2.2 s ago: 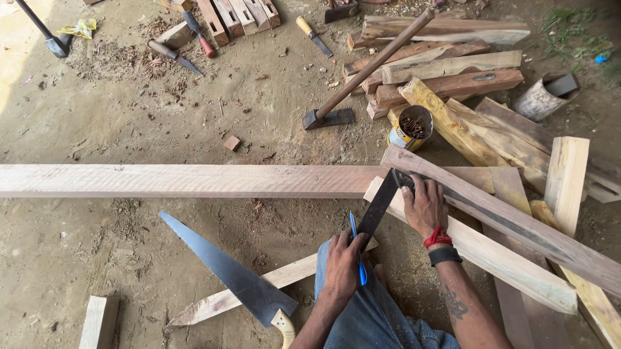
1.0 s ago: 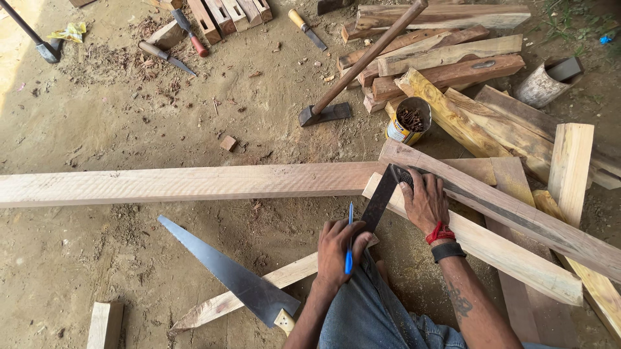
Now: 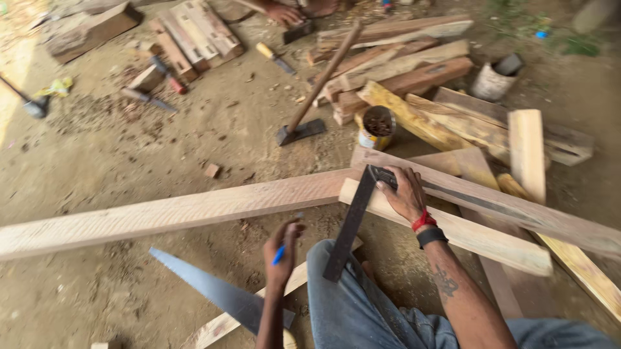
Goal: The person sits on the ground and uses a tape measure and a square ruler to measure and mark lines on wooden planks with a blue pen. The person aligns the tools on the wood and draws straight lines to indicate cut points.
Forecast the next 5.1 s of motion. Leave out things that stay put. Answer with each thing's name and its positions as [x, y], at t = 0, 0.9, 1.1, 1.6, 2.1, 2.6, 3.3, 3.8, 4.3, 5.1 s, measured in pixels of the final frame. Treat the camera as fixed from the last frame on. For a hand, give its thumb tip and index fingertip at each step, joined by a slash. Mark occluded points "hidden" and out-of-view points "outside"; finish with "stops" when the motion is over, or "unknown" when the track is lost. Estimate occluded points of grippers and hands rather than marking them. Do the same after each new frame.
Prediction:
black metal try square: [355, 213] [435, 273] [448, 270] [485, 273] [478, 269] [499, 266] stops
blue pen: [283, 247] [436, 272] [464, 257] [547, 246] [536, 249] [532, 247] [545, 245] [576, 250] [562, 251] [549, 267]
short pale cream plank: [446, 227] [446, 227] [446, 227] [446, 227] [431, 213] [421, 209] [419, 207] [413, 206] stops
left hand: [293, 225]/[298, 217] [429, 265]/[440, 277] [443, 255]/[438, 250] [441, 237]/[427, 216] [463, 225]/[459, 200] [498, 221]/[512, 203] [496, 221]/[510, 207] [494, 220]/[508, 207] [500, 221]/[511, 207] [501, 221]/[511, 207]
right hand: [379, 183]/[388, 166] [437, 284]/[432, 272] [457, 285]/[460, 261] [532, 258]/[532, 251] [530, 264]/[527, 255] [526, 259]/[521, 251] [536, 256]/[532, 247] [554, 257]/[560, 249] [546, 241]/[553, 233] [535, 263]/[537, 252]

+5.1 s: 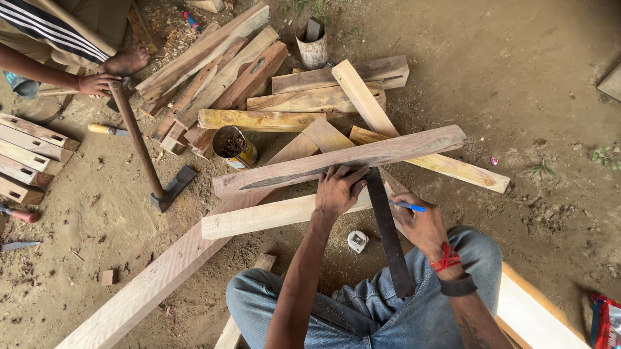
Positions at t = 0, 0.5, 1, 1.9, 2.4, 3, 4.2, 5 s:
black metal try square: [385, 223] [364, 216] [178, 314] [172, 321] [170, 318] [158, 309] [100, 279] [287, 168]
blue pen: [408, 207] [447, 196] [292, 214] [301, 161] [341, 169] [404, 180] [364, 210] [432, 188]
pinkish plank with dark streak: [341, 161] [341, 161] [341, 161] [337, 169] [412, 60] [363, 167] [301, 206] [285, 206]
short pale cream plank: [295, 210] [295, 210] [304, 213] [314, 211] [314, 211] [314, 211] [314, 211] hidden
left hand: [366, 186]/[367, 169] [324, 184]/[325, 168] [249, 288]/[244, 288] [244, 290]/[239, 284] [246, 292]/[241, 287] [217, 255]/[207, 250] [169, 226]/[148, 227] [223, 185]/[215, 173]
right hand: [399, 209]/[395, 200] [432, 204]/[432, 199] [321, 221]/[296, 205] [311, 182]/[311, 153] [392, 117]/[413, 106] [383, 153]/[373, 158] [342, 226]/[343, 223] [418, 194]/[421, 184]

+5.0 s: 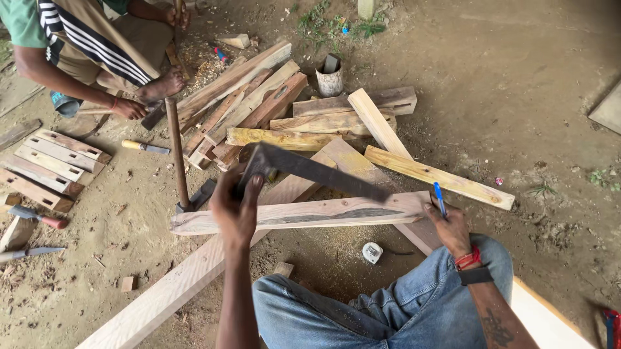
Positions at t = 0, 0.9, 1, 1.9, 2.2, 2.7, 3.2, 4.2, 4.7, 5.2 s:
black metal try square: [310, 171] [383, 233] [382, 232] [383, 233] [383, 234] [384, 235] [384, 235] [406, 234] stops
blue pen: [440, 201] [426, 200] [426, 201] [425, 200] [425, 200] [464, 179] [406, 196] [487, 225] stops
left hand: [254, 183]/[247, 172] [370, 195]/[367, 176] [371, 194]/[369, 175] [371, 197]/[370, 177] [371, 197]/[370, 177] [370, 196]/[368, 178] [370, 194]/[368, 175] [392, 192]/[388, 175] stops
right hand: [427, 206]/[429, 198] [416, 203]/[421, 197] [416, 203]/[421, 198] [416, 204]/[421, 198] [416, 205]/[421, 197] [445, 189]/[441, 184] [392, 193]/[392, 185] [467, 220]/[467, 212] stops

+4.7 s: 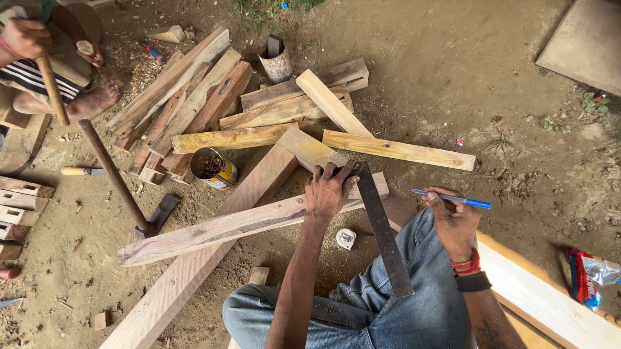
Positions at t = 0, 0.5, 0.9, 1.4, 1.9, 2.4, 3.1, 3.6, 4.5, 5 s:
blue pen: [452, 198] [452, 196] [400, 173] [397, 183] [403, 198] [442, 194] [449, 194] [451, 193] [404, 182] [437, 200]
right hand: [432, 195]/[431, 187] [431, 192]/[432, 183] [388, 175]/[386, 166] [388, 184]/[379, 171] [396, 205]/[386, 193] [425, 195]/[424, 186] [430, 194]/[429, 186] [430, 194]/[430, 185] [396, 184]/[388, 170] [420, 203]/[417, 193]

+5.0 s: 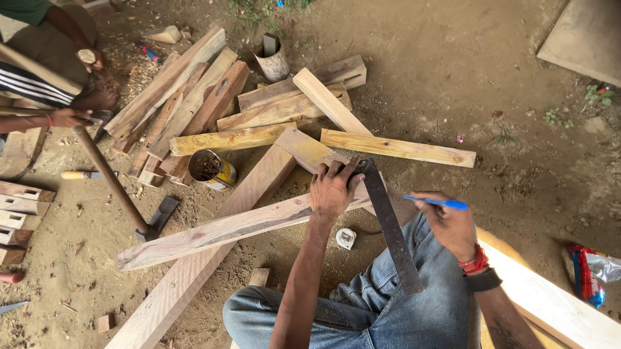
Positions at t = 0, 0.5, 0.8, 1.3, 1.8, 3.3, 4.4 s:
black metal try square: [386, 218] [290, 182] [318, 228] [350, 242] [356, 258] [446, 158] [254, 182]
blue pen: [438, 203] [437, 180] [344, 242] [338, 271] [203, 309] [182, 263] [178, 255]
pinkish plank with dark streak: [252, 222] [259, 229] [259, 229] [259, 229] [259, 229] [308, 203] [309, 208]
left hand: [363, 178]/[355, 161] [251, 206]/[235, 191] [308, 272]/[296, 254] [319, 302]/[314, 292] [197, 304]/[212, 292] [190, 256]/[181, 256] [186, 242]/[188, 260]
right hand: [420, 205]/[417, 195] [424, 194]/[459, 160] [351, 262]/[341, 248] [352, 274]/[346, 282] [333, 280]/[330, 288] [428, 153]/[431, 148] [280, 231]/[272, 204]

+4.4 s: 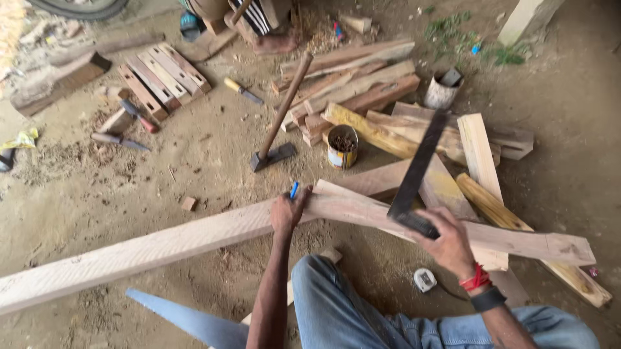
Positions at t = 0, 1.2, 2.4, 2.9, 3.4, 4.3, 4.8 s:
black metal try square: [415, 176] [379, 196] [388, 197] [601, 242] [558, 229] [486, 208] [364, 229]
blue pen: [294, 190] [285, 178] [303, 188] [297, 196] [294, 198] [279, 200] [281, 195]
pinkish plank with dark streak: [441, 229] [437, 228] [457, 234] [438, 234] [440, 233] [424, 228] [428, 223]
left hand: [310, 185]/[295, 199] [292, 171]/[289, 186] [316, 181]/[304, 177] [303, 190]/[295, 191] [300, 195]/[293, 192] [291, 189]/[286, 185] [294, 187]/[288, 182]
right hand: [409, 230]/[418, 204] [393, 245]/[390, 221] [401, 243]/[403, 221] [571, 243]/[596, 253] unknown

